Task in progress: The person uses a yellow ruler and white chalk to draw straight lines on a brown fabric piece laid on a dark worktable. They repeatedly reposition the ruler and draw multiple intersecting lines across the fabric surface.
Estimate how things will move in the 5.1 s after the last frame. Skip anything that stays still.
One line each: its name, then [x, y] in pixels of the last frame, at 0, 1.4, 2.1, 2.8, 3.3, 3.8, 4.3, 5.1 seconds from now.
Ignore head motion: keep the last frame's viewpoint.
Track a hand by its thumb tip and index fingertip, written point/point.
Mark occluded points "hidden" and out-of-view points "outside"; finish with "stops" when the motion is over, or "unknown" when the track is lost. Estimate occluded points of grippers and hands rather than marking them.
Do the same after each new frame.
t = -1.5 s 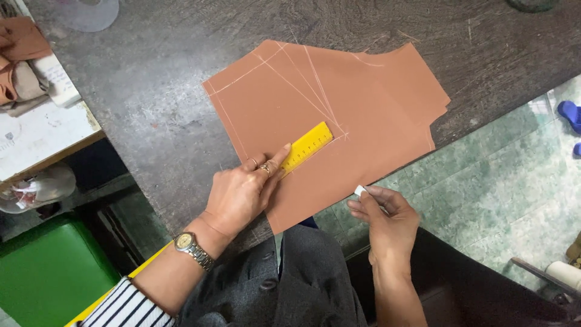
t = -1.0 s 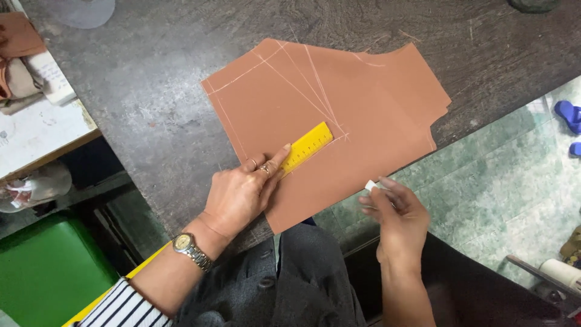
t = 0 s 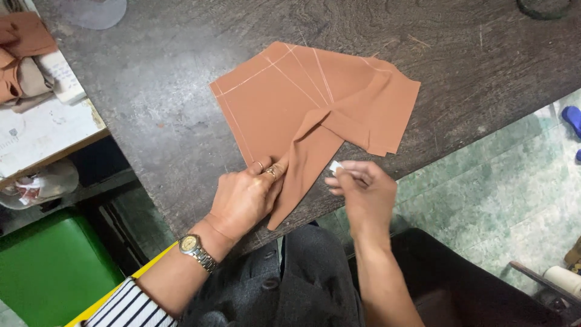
yellow ruler: [153, 262] [157, 261] [289, 166] [269, 181] [276, 179] stops
white chalk: [335, 167] [299, 145] [346, 181] [343, 178] [344, 178] [343, 178] [327, 159] hidden
left hand: [283, 180]/[290, 166] [283, 179]/[294, 156] [275, 183]/[287, 158] [254, 193]/[265, 172] [262, 193]/[271, 171] stops
right hand: [337, 172]/[340, 166] [306, 142]/[302, 140] [354, 178]/[351, 174] [351, 177]/[348, 173] [354, 175]/[348, 171] [351, 175]/[347, 172] [333, 158]/[331, 156] [332, 178]/[335, 174]

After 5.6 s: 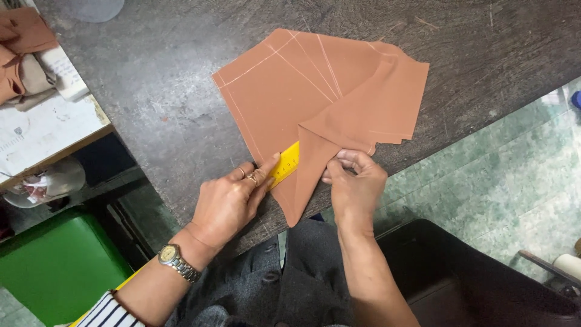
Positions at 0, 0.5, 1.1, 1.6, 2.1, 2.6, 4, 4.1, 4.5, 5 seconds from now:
yellow ruler: [281, 168] [280, 170] [281, 171] [281, 168] [264, 176] stops
white chalk: hidden hidden [299, 127] [353, 155] [369, 155] [362, 169] hidden hidden hidden [312, 146]
left hand: [269, 184]/[279, 161] [268, 184]/[279, 162] [269, 185]/[278, 162] [268, 184]/[276, 163] [247, 190]/[259, 168] stops
right hand: [332, 163]/[335, 155] [308, 183]/[305, 176] [309, 122]/[301, 120] [361, 154]/[357, 152] [378, 156]/[376, 154] [366, 172]/[369, 165] [323, 177]/[327, 174] [323, 175]/[326, 170] [317, 173]/[319, 167] [317, 148]/[316, 138]

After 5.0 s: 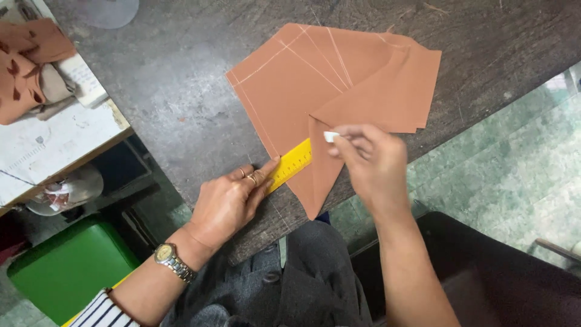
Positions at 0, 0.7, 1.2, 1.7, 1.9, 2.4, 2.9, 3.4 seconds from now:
white chalk: [330, 137] [327, 142] [334, 146] [333, 146] [333, 146] [332, 146] [332, 146] [362, 165]
left hand: [267, 187]/[276, 166] [266, 185]/[277, 165] [253, 184]/[267, 165] stops
right hand: [336, 138]/[334, 129] [332, 139]/[332, 138] [342, 143]/[339, 143] [342, 144]/[340, 144] [340, 144]/[339, 143] [339, 143]/[338, 143] [339, 144]/[338, 144] [368, 164]/[367, 165]

